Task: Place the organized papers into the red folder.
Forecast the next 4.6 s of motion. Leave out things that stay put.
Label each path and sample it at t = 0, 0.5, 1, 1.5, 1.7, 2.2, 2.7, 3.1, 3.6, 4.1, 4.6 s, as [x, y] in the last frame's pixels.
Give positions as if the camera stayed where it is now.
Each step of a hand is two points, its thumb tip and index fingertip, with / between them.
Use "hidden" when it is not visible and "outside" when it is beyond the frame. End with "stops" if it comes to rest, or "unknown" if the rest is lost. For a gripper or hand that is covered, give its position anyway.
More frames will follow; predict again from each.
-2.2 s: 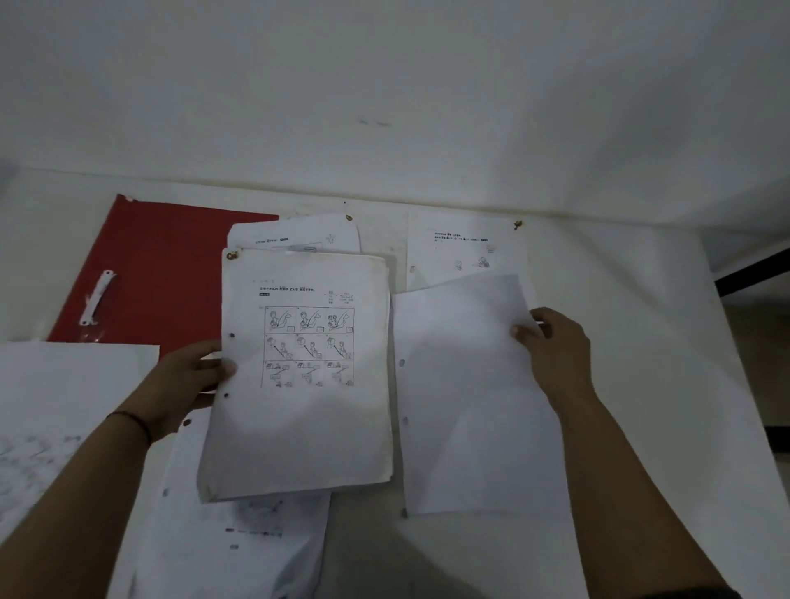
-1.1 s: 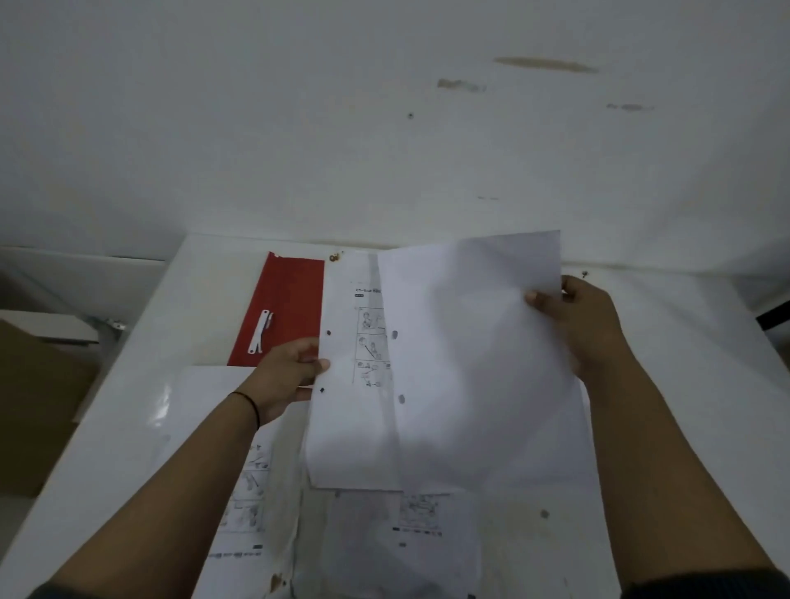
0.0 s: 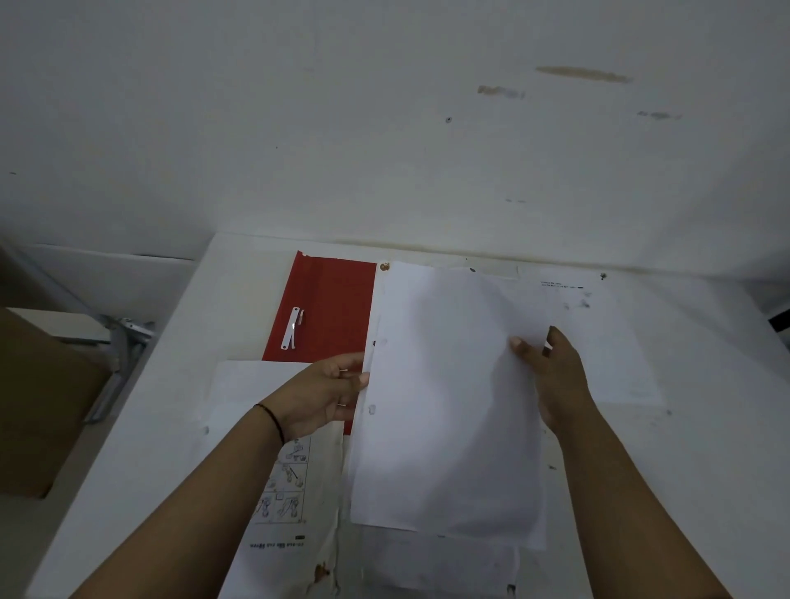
stack of hole-punched papers: [444, 395] [444, 394] [447, 389] [447, 398] [450, 397] [465, 369] [489, 358] [479, 365] [478, 363] [481, 358] [475, 344]
blank white sheet: [453, 398] [449, 394] [450, 389] [447, 398] [450, 397] [465, 369] [489, 358] [479, 365] [478, 363] [481, 358] [475, 344]
sheet with heading and small drawings: [592, 333] [592, 333] [592, 333] [592, 333] [592, 333] [592, 333] [592, 333] [592, 333] [585, 329] [607, 326] [615, 320]
left hand: [374, 379]/[390, 361] [373, 369]/[391, 355] [373, 367]/[390, 360] [379, 376]/[388, 364] [383, 379]/[392, 369] [410, 356]/[414, 348] [445, 346]/[440, 338] [442, 354]/[434, 347] [438, 348]/[429, 340] [439, 347]/[434, 340] [428, 342]/[420, 332]
right hand: [513, 337]/[518, 321] [507, 337]/[517, 328] [504, 337]/[516, 332] [505, 339]/[524, 334] [505, 339]/[533, 321] [559, 351]/[561, 332] [602, 339]/[606, 331] [603, 349]/[622, 331] [635, 338]/[635, 327] [660, 332]/[651, 328] [673, 322]/[662, 318]

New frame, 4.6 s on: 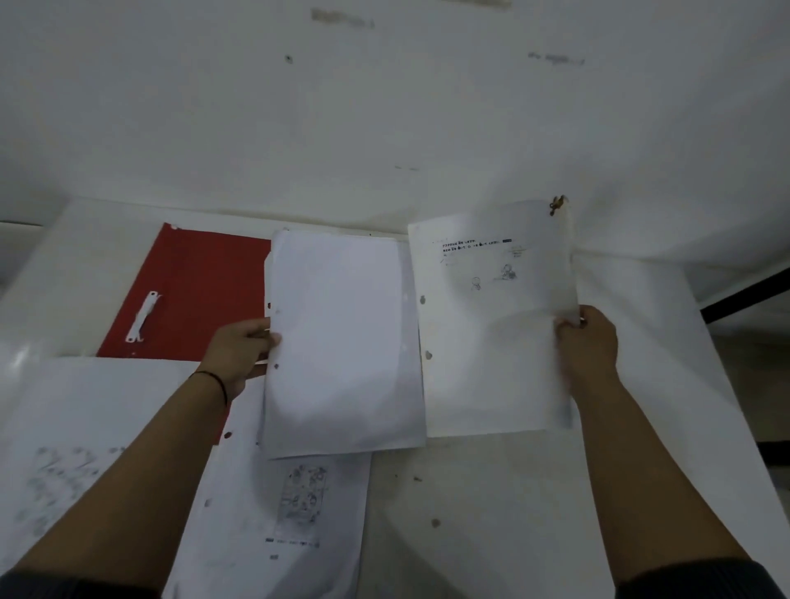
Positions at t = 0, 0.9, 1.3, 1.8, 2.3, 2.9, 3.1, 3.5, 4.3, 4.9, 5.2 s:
stack of hole-punched papers: [344, 340] [290, 373] [264, 389] [248, 390] [241, 398] [234, 398] [233, 396] [219, 398] [174, 438] [194, 491] [206, 510]
blank white sheet: [344, 340] [223, 375] [174, 404] hidden hidden hidden hidden hidden hidden hidden hidden
sheet with heading and small drawings: [496, 319] [339, 356] [281, 376] [239, 386] [232, 397] [223, 402] [223, 399] [210, 401] [164, 442] [165, 503] [173, 524]
left hand: [279, 340]/[279, 326] [203, 368]/[219, 351] [172, 376]/[191, 357] [149, 383]/[173, 362] [134, 380]/[164, 359] [140, 388]/[159, 359] [138, 390]/[158, 357] [131, 394]/[147, 364] [70, 451]/[82, 420] outside [13, 478]/outside
right hand: [563, 322]/[555, 316] [408, 355]/[403, 343] [351, 375]/[358, 363] [308, 384]/[359, 340] [302, 397]/[336, 348] [290, 395]/[323, 353] [292, 393]/[313, 363] [294, 381]/[300, 355] [222, 417]/[242, 366] [221, 487]/[255, 433] [233, 509]/[267, 457]

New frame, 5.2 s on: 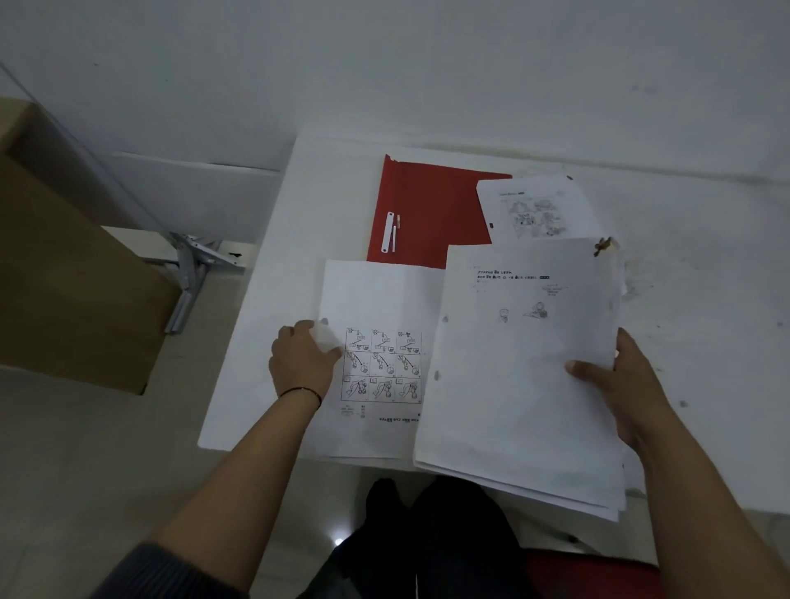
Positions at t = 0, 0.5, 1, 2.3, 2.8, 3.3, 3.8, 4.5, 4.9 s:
stack of hole-punched papers: [525, 368] [522, 360] [525, 346] [486, 335] [491, 328] [500, 326] [483, 315] [435, 301] [446, 293]
sheet with heading and small drawings: [525, 368] [522, 360] [525, 346] [582, 277] hidden hidden hidden hidden hidden
worn sheet with nine-panel picture grid: [377, 356] [375, 355] [355, 316] [471, 327] [485, 325] [499, 329] [479, 320] [430, 306] [441, 298]
left hand: [342, 347]/[313, 326] [323, 344]/[325, 338] [300, 295]/[300, 286] [401, 300]/[407, 291] [419, 294]/[424, 283] [429, 294]/[430, 286] [415, 286]/[415, 282] [379, 293]/[377, 287] [397, 286]/[399, 276]
right hand: [565, 361]/[583, 324] [561, 352]/[579, 316] [559, 336]/[578, 299] [530, 313]/[537, 280] [540, 310]/[544, 281] [552, 312]/[555, 285] [561, 303]/[551, 294] [525, 270]/[524, 248] [572, 238]/[579, 228]

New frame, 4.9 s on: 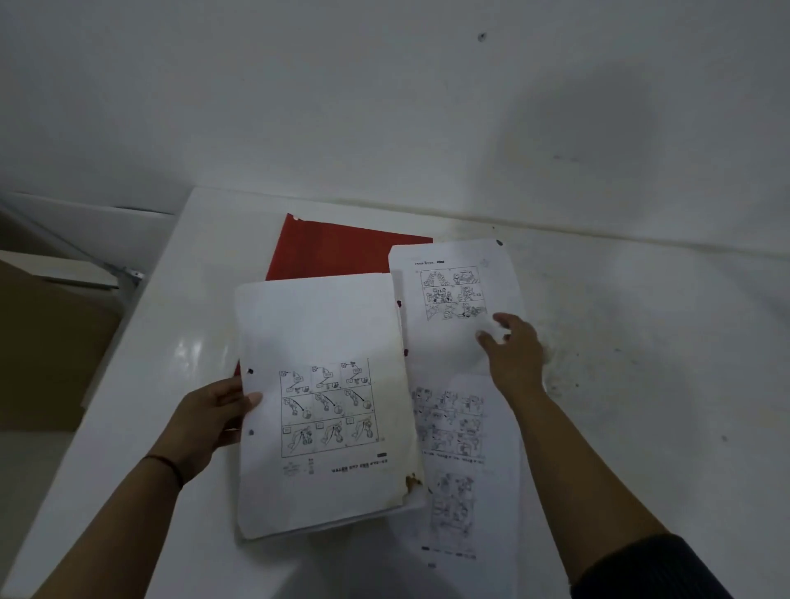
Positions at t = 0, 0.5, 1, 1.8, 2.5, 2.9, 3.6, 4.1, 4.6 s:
stack of hole-punched papers: [323, 399] [318, 375] [327, 367] [299, 366] [251, 375] [240, 391] [291, 458] [300, 477] [279, 488]
worn sheet with nine-panel picture grid: [323, 399] [318, 375] [327, 367] [299, 366] [251, 375] [222, 395] [192, 461] hidden hidden
sheet with six-panel cartoon: [459, 311] [461, 305] [468, 291] [436, 290] [324, 360] [277, 411] [297, 496] [241, 556] [191, 588]
left hand: [258, 396]/[265, 381] [260, 373]/[265, 360] [269, 364]/[273, 351] [227, 371]/[234, 350] [162, 387]/[173, 357] [149, 393]/[159, 367] [186, 442]/[211, 415] [179, 476]/[221, 435] [115, 520]/[214, 428]
right hand: [480, 331]/[493, 315] [502, 312]/[528, 284] [518, 287]/[514, 281] [518, 265]/[514, 258] [500, 262]/[498, 280] [441, 306]/[444, 295] [419, 405]/[422, 395] [408, 417]/[422, 415] [393, 423]/[414, 447]

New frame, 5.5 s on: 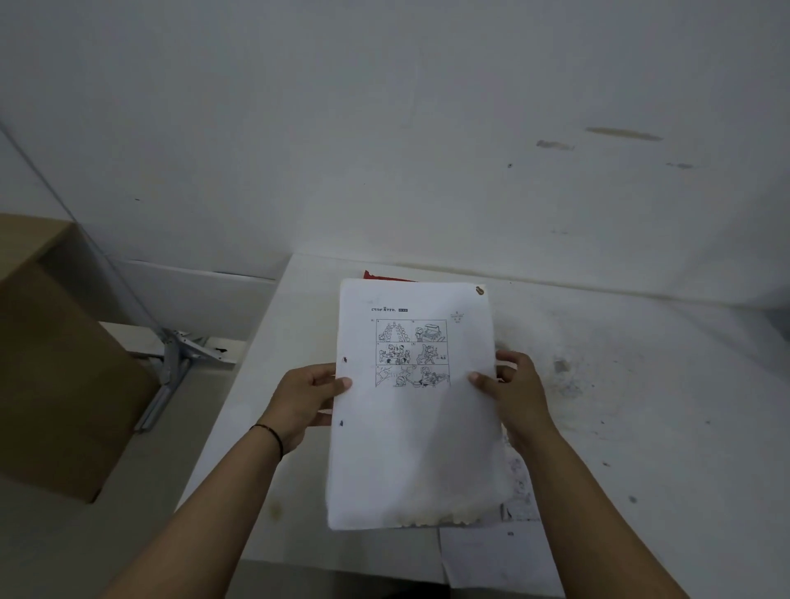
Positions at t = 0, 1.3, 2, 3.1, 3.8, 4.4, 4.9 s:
stack of hole-punched papers: [416, 401] [350, 474] [348, 454] [369, 380] [386, 379] [378, 376] [373, 372]
sheet with six-panel cartoon: [416, 401] [350, 474] [348, 454] [314, 382] hidden hidden hidden
sheet with two comic blocks: [506, 537] [498, 471] [511, 438] [396, 362] [366, 363] [352, 358] [345, 353]
left hand: [349, 381]/[356, 371] [300, 456]/[299, 438] [298, 442]/[299, 430] [308, 360]/[316, 353] [320, 350]/[333, 344] [318, 336]/[329, 338] [317, 333]/[327, 337]
right hand: [469, 374]/[490, 355] [518, 464]/[550, 446] [550, 426]/[546, 420] [454, 357]/[454, 351] [441, 360]/[465, 355] [428, 361]/[450, 356] [421, 367]/[437, 356]

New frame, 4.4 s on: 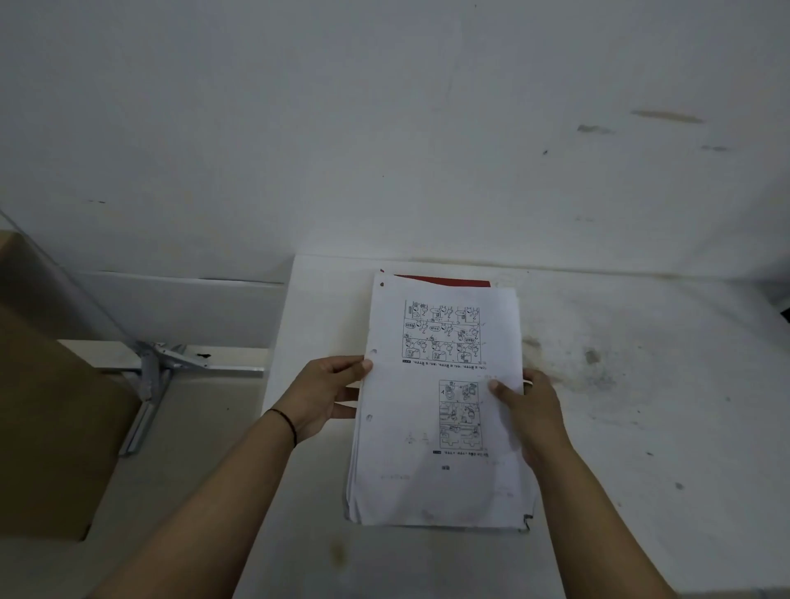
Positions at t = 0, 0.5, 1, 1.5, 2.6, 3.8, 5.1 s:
stack of hole-punched papers: [441, 400] [435, 396] [490, 401] [531, 363] [539, 358] [507, 373] [498, 335]
sheet with two comic blocks: [441, 400] [435, 396] [490, 401] [531, 363] [539, 358] [507, 373] [498, 335]
left hand: [373, 364]/[382, 363] [369, 360]/[377, 361] [425, 408]/[429, 380] [466, 377]/[480, 356] [477, 328]/[480, 331] [448, 346]/[455, 352] [435, 351]/[444, 353]
right hand: [491, 377]/[507, 367] [486, 386]/[499, 372] [538, 388]/[548, 377] [572, 354]/[573, 337] [566, 331]/[562, 310] [539, 348]/[531, 337] [532, 323]/[532, 313]

